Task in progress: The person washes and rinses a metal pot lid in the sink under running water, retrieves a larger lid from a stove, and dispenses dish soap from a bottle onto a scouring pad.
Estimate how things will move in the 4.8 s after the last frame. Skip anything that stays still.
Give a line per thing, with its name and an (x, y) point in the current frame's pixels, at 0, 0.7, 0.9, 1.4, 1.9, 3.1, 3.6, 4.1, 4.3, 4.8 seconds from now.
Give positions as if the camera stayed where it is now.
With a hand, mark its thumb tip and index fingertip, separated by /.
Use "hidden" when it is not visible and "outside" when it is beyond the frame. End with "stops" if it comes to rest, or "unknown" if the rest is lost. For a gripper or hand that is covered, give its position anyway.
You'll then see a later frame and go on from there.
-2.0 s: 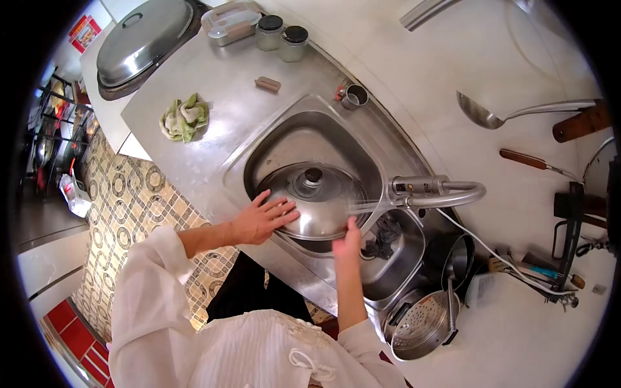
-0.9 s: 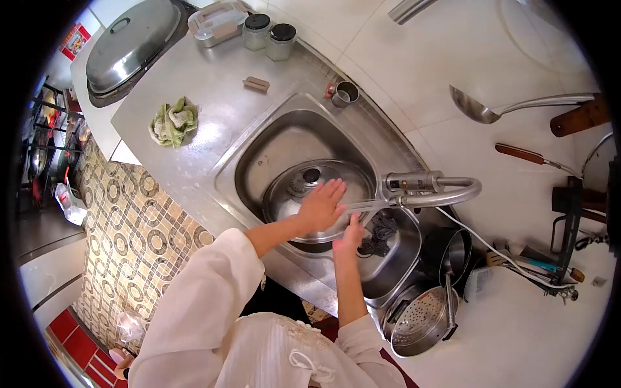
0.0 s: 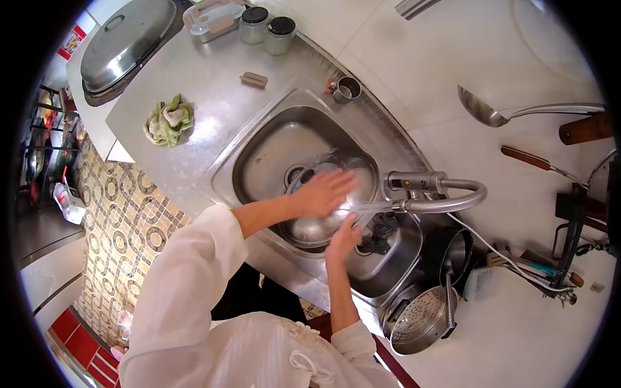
round steel pot lid with black knob: (325, 202) (348, 200) (345, 196) (330, 176) (305, 192) (301, 193) (314, 188) (316, 189) (316, 191) (320, 200)
dark steel wool scouring pad: hidden hidden hidden (350, 216) hidden (321, 222) (340, 198) (318, 179) (311, 174) (296, 162)
left hand: (344, 201)/(356, 182) (282, 211)/(297, 204) (288, 227)/(302, 222) (301, 209)/(305, 179) (279, 226)/(312, 224) (302, 238)/(325, 223) (339, 209)/(346, 197) (356, 186)/(360, 176) (352, 192)/(358, 180) (303, 170)/(300, 159)
right hand: (349, 214)/(350, 212) (371, 214)/(367, 215) (367, 210)/(362, 212) (319, 193)/(318, 191) (314, 211)/(318, 205) (344, 215)/(345, 211) (363, 200)/(348, 205) (364, 202)/(354, 202) (362, 207)/(354, 207) (361, 220)/(358, 219)

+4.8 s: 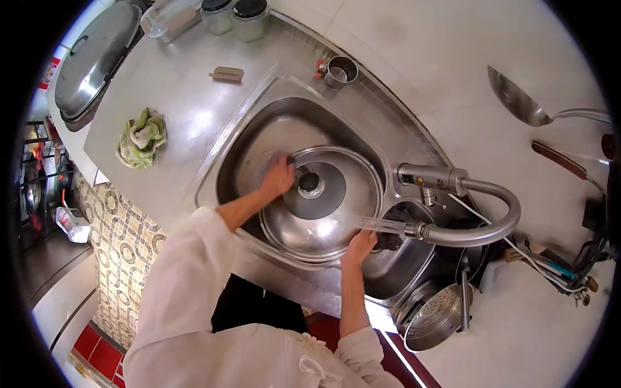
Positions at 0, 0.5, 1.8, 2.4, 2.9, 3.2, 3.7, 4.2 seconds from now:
round steel pot lid with black knob: (320, 203) (316, 202) (312, 201) (305, 196) (307, 203) (311, 191) (295, 199) (305, 212)
dark steel wool scouring pad: (289, 161) (344, 196) hidden hidden (262, 164) stops
left hand: (298, 170)/(294, 157) (342, 218)/(350, 199) (276, 227)/(275, 197) (280, 225)/(297, 203) (285, 195)/(284, 185) (325, 251)/(326, 240) (293, 229)/(297, 218) (298, 239)/(303, 224)
right hand: (368, 223)/(365, 221) (370, 222)/(362, 218) (355, 220)/(350, 210) (355, 218)/(342, 209) (344, 236)/(335, 235) (331, 228)/(318, 224) (355, 197)/(353, 197) (365, 202)/(361, 195)

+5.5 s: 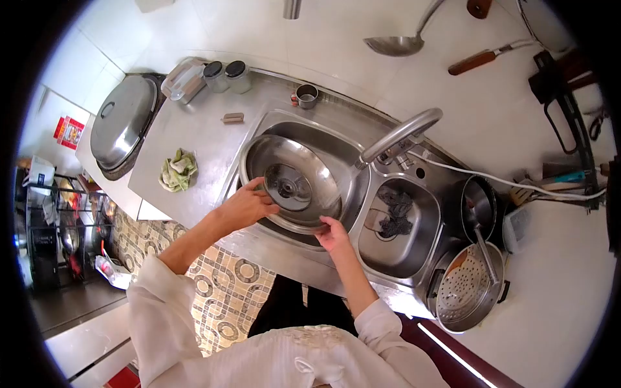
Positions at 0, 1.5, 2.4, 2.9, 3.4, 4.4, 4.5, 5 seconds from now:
round steel pot lid with black knob: (290, 184) (290, 189) (285, 214) (288, 217) (304, 219) (302, 206) (302, 204) (302, 199)
dark steel wool scouring pad: (267, 169) (267, 169) (267, 169) (267, 169) (267, 169) (345, 177) (346, 180) (349, 175)
left hand: (260, 213)/(274, 212) (250, 208)/(252, 202) (244, 234)/(244, 232) (257, 249)/(258, 246) (239, 215)/(233, 207) (333, 170)/(338, 160) (331, 169)/(337, 161) (335, 165)/(342, 158)
right hand: (324, 213)/(321, 213) (324, 217)/(330, 220) (334, 195)/(331, 183) (338, 192)/(339, 185) (348, 205)/(348, 188) (346, 189)/(345, 174) stops

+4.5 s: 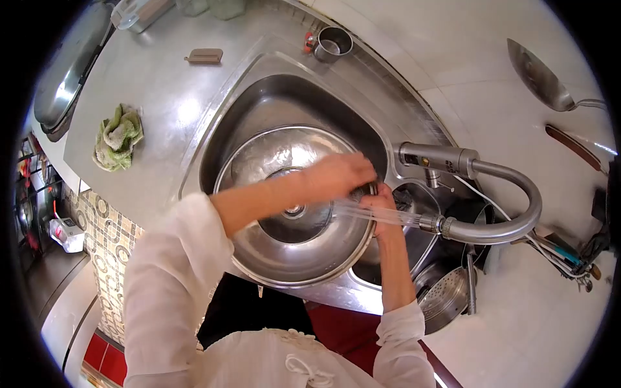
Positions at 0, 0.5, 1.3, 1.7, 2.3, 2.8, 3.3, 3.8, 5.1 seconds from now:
round steel pot lid with black knob: (295, 206) (299, 203) (298, 201) (302, 192) (310, 179) (322, 182) (307, 180) (308, 182) (319, 174)
dark steel wool scouring pad: (366, 189) (373, 186) (381, 168) (333, 123) (324, 119) (318, 116) (299, 123) (311, 126) (279, 101)
left hand: (351, 173)/(363, 163) (360, 171)/(373, 165) (366, 167)/(377, 162) (332, 128)/(340, 113) (369, 152)/(377, 147) (322, 108)/(332, 103) (312, 122)/(321, 119) (328, 141)/(335, 134) (280, 113)/(291, 97)
right hand: (362, 199)/(362, 176) (365, 201)/(365, 174) (366, 201)/(367, 178) (358, 208)/(362, 183) (362, 203)/(376, 183) (357, 213)/(365, 194) (353, 214)/(356, 188) (355, 210)/(356, 191) (370, 193)/(376, 191)

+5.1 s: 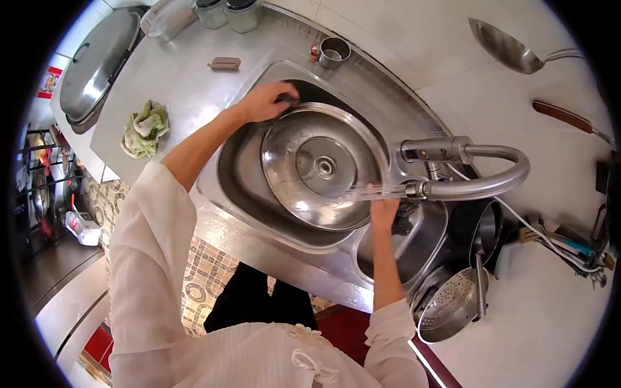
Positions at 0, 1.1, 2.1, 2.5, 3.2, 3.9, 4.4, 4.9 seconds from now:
round steel pot lid with black knob: (324, 167) (323, 173) (313, 198) (324, 168) (340, 174) (301, 272) (316, 197) (317, 160)
dark steel wool scouring pad: (287, 101) hidden hidden hidden (245, 206) stops
small metal faucet lever: (444, 177) (444, 177) (444, 177) (441, 172) (431, 176) (434, 172) stops
left hand: (288, 110)/(298, 97) (265, 175)/(270, 169) (257, 219)/(260, 212) (275, 203)/(278, 199) (250, 224)/(260, 187) (239, 290)/(237, 289) (252, 296)/(242, 270) (219, 286)/(220, 279)
right hand: (371, 184)/(378, 183) (394, 174)/(397, 169) (424, 193)/(406, 189) (443, 172)/(439, 166) (430, 174)/(425, 179) (351, 287)/(317, 258) (357, 255)/(373, 225) (429, 252)/(441, 224)

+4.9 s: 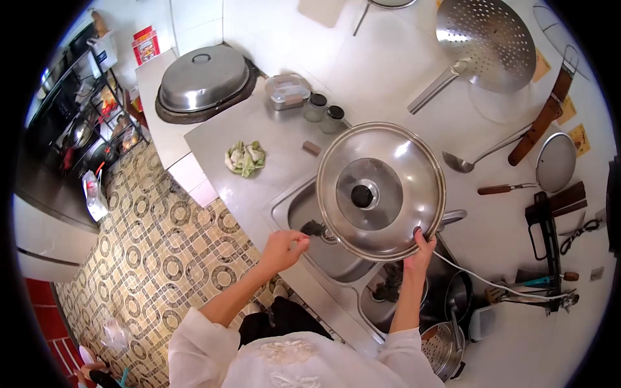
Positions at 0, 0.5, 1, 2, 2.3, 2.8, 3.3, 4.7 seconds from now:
round steel pot lid with black knob: (380, 192) (376, 207) (341, 219) (335, 233) (344, 239) (342, 235) (343, 230) (338, 219)
left hand: (307, 244)/(304, 245) (284, 242)/(282, 248) (330, 211)/(330, 214) (302, 242)/(309, 234) (310, 253)/(316, 243) (309, 253)/(317, 246) (313, 251)/(318, 248) (309, 244)/(313, 241)
right hand: (417, 229)/(421, 223) (407, 232)/(411, 225) (342, 260)/(344, 255) (321, 267)/(319, 245) (342, 294)/(335, 275) (419, 250)/(410, 251) (423, 241)/(424, 240) (375, 236)/(380, 237)

